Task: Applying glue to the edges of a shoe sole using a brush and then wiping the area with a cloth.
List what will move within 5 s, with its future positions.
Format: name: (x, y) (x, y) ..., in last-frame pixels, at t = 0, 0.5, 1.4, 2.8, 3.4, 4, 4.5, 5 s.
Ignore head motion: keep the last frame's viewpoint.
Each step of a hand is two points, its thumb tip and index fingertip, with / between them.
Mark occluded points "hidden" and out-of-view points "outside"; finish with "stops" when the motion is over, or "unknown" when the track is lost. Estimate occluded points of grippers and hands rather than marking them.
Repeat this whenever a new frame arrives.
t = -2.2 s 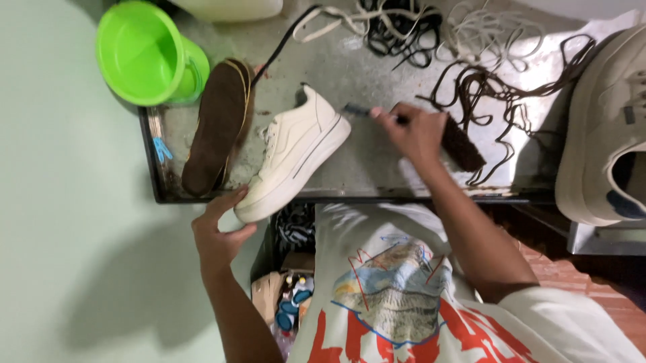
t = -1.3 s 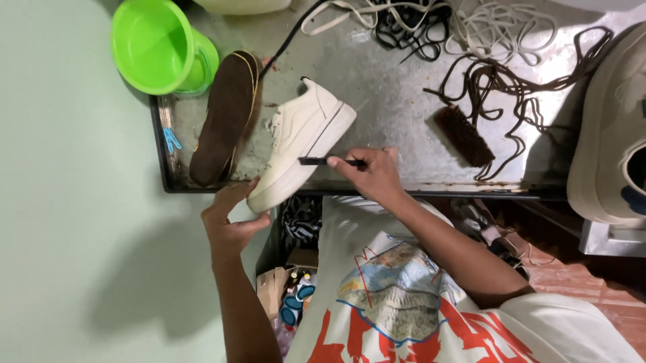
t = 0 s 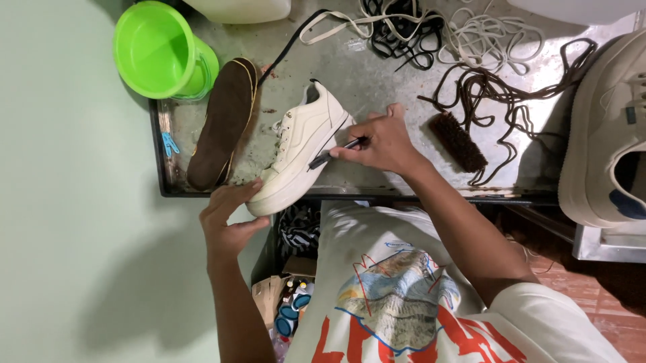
white sneaker with black stripe: (302, 148) (301, 147) (308, 134) (337, 145) (327, 149) stops
small black toothbrush-style brush: (338, 152) (358, 131) (393, 113) (394, 139) (375, 161) (367, 167) (360, 179) (371, 158)
left hand: (277, 214)/(257, 185) (276, 211)/(255, 181) (288, 164)/(260, 125) (342, 197)/(339, 158) (311, 210)/(316, 181) (306, 210)/(308, 183) (313, 206)/(317, 182) (305, 213)/(307, 188)
right hand: (331, 155)/(354, 152) (351, 131)/(377, 134) (405, 122)/(393, 122) (386, 143)/(409, 133) (366, 164)/(395, 155) (356, 172)/(384, 156) (344, 184)/(374, 172) (361, 161)/(378, 159)

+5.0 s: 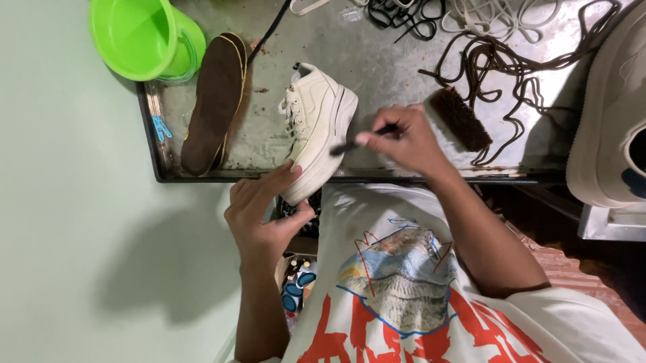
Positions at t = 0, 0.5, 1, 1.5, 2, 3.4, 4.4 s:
white sneaker with black stripe: (318, 131) (312, 134) (305, 134) (306, 133) (308, 135) (300, 113) (340, 109)
small black toothbrush-style brush: (367, 138) (355, 145) (375, 108) (361, 129) (337, 157) (410, 102) (374, 127)
left hand: (297, 198)/(297, 173) (288, 202)/(283, 176) (276, 202)/(270, 181) (276, 203)/(268, 182) (281, 204)/(272, 189) (296, 123)/(272, 96) (327, 135)/(306, 135)
right hand: (357, 142)/(374, 140) (346, 144)/(360, 147) (368, 102)/(387, 117) (351, 126)/(368, 140) (330, 155)/(355, 165) (408, 94)/(415, 116) (363, 127)/(395, 120)

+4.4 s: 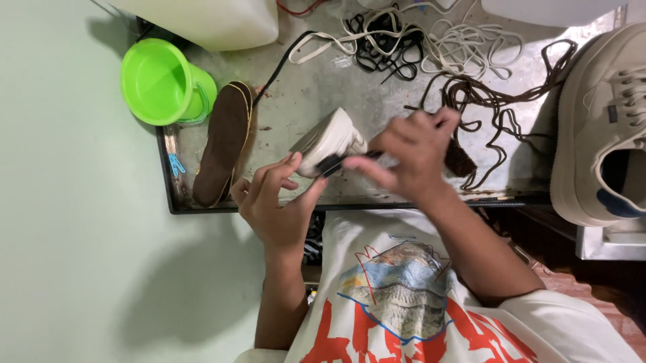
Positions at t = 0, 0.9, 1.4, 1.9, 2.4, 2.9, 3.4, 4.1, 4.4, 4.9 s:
white sneaker with black stripe: (329, 143) (323, 148) (325, 151) (323, 156) (323, 155) (318, 166) (292, 163) (285, 172) stops
small black toothbrush-style brush: (358, 158) (347, 173) (359, 169) (352, 147) (351, 141) (339, 134) (301, 162) (303, 165) (329, 155) (317, 158)
left hand: (320, 165)/(299, 166) (298, 175)/(289, 169) (316, 177)/(298, 181) (311, 184)/(301, 188) (312, 184)/(299, 189) (296, 194)/(276, 198) (274, 200)/(248, 199) (246, 209)/(226, 208) (241, 209)/(225, 211) (241, 212)/(221, 210)
right hand: (348, 158)/(377, 151) (332, 174)/(357, 166) (344, 172)/(377, 163) (337, 160)/(357, 130) (336, 144)/(363, 129) (327, 137)/(353, 138) (286, 167)/(313, 170) (295, 163)/(310, 171) (318, 154)/(326, 158) (303, 160)/(318, 163)

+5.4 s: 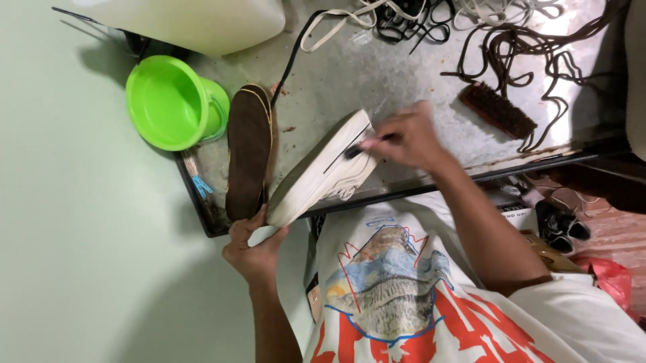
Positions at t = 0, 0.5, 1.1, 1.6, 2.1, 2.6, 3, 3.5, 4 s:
white sneaker with black stripe: (323, 171) (318, 169) (322, 171) (319, 166) (325, 164) (325, 163) (324, 159) (335, 153) (339, 144)
small black toothbrush-style brush: (376, 142) (358, 144) (386, 112) (357, 137) (376, 130) (393, 135) (421, 134) (436, 129) (441, 133)
left hand: (284, 224)/(262, 222) (285, 223)/(258, 217) (278, 217)/(259, 211) (278, 212)/(258, 202) (283, 208)/(263, 205) (282, 201)/(269, 209) (284, 203)/(264, 204) (292, 190)/(271, 188) (311, 178)/(290, 166)
right hand: (361, 146)/(379, 146) (346, 146)/(366, 147) (366, 105)/(375, 122) (352, 134)/(365, 150) (370, 126)/(383, 141) (386, 129)/(396, 143) (411, 130)/(428, 134) (420, 146)/(435, 126) (388, 159)/(400, 146)

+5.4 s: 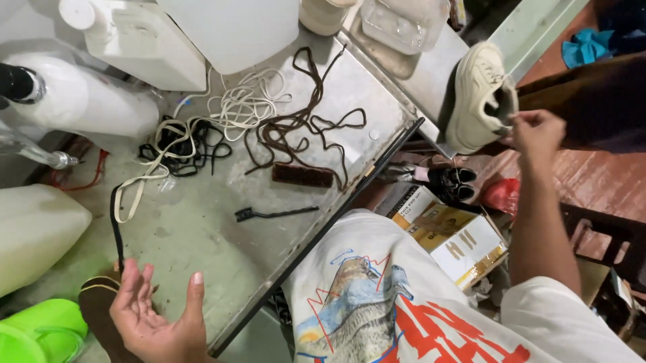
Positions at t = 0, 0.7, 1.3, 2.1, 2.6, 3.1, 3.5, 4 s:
purple cloth: (439, 67) (439, 67) (439, 67) outside outside (428, 155) outside outside
left hand: (198, 277)/(135, 275) (218, 258)/(170, 241) (298, 165)/(263, 153) (392, 82)/(374, 57) (426, 105)/(412, 47) (414, 179)/(417, 150) (488, 173)/(493, 129) (484, 144)/(486, 121)
right hand: (513, 118)/(513, 116) (502, 115)/(512, 116) outside outside outside (430, 163)/(442, 144) (633, 141)/(636, 118) outside

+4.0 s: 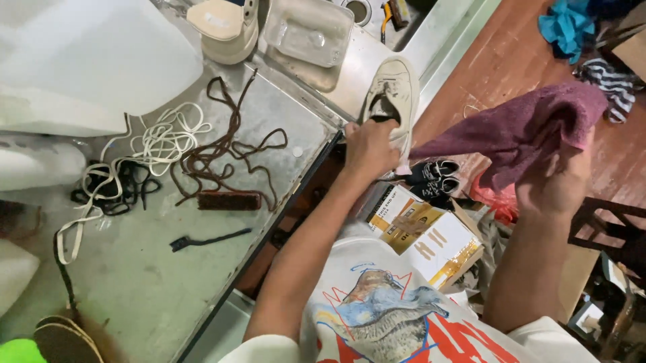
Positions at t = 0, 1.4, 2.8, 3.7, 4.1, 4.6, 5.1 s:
white sneaker with black stripe: (390, 109) outside outside outside outside outside outside
purple cloth: (530, 126) outside (125, 302) outside (88, 337) outside (81, 334)
left hand: (397, 154)/(396, 130) outside outside outside outside outside outside
right hand: (573, 124)/(565, 105) (150, 352)/(124, 360) (141, 290)/(141, 282) (116, 358)/(113, 347) (105, 307)/(104, 305) outside (119, 325)/(99, 326)

